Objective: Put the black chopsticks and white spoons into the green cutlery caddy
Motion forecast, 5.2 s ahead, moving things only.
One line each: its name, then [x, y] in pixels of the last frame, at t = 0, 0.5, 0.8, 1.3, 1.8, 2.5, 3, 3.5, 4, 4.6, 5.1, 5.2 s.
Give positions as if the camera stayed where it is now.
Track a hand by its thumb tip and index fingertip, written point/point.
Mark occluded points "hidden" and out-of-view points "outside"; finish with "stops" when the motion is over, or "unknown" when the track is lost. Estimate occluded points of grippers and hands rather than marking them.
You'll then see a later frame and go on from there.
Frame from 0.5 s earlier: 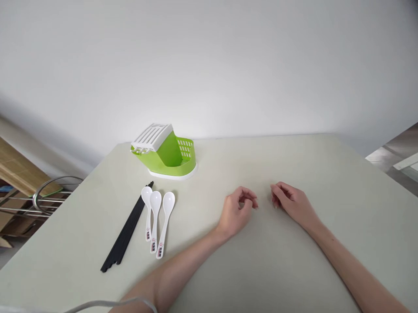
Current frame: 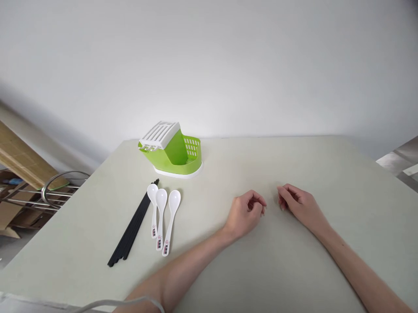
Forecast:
left hand: [258, 207]/[264, 207] [257, 208]/[264, 209] [258, 208]/[265, 209] [257, 208]/[265, 209] [258, 208]/[265, 208] [258, 208]/[264, 208] [257, 208]/[265, 208] [258, 208]/[265, 209] [257, 208]/[265, 209] [256, 208]/[264, 209] [253, 204]/[257, 195] [252, 203]/[255, 193]

